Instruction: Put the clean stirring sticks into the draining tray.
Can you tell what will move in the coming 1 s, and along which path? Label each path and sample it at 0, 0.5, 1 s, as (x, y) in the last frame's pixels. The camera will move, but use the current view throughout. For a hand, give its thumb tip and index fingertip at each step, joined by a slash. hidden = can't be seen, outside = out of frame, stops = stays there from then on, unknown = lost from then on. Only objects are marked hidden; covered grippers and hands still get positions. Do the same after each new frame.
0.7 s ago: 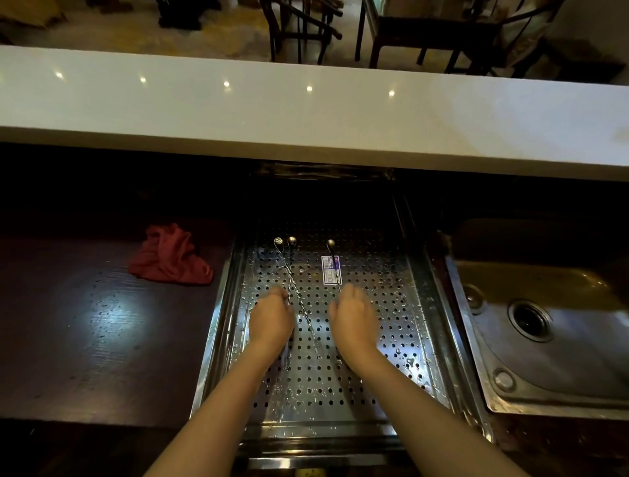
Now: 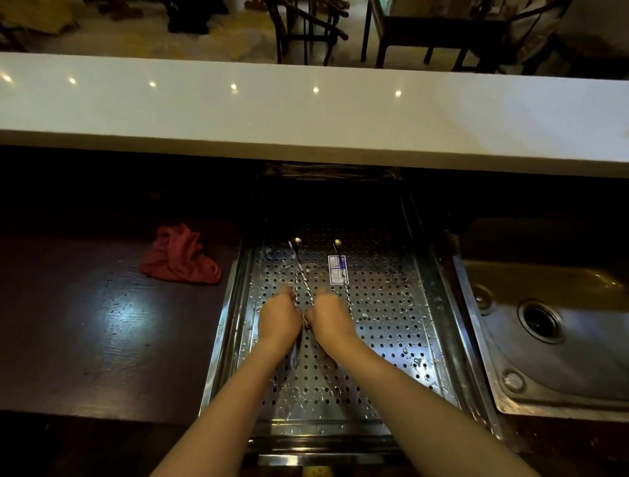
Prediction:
right hand: (317, 309)/(316, 300) (325, 312)/(329, 300) (357, 306)/(359, 294)

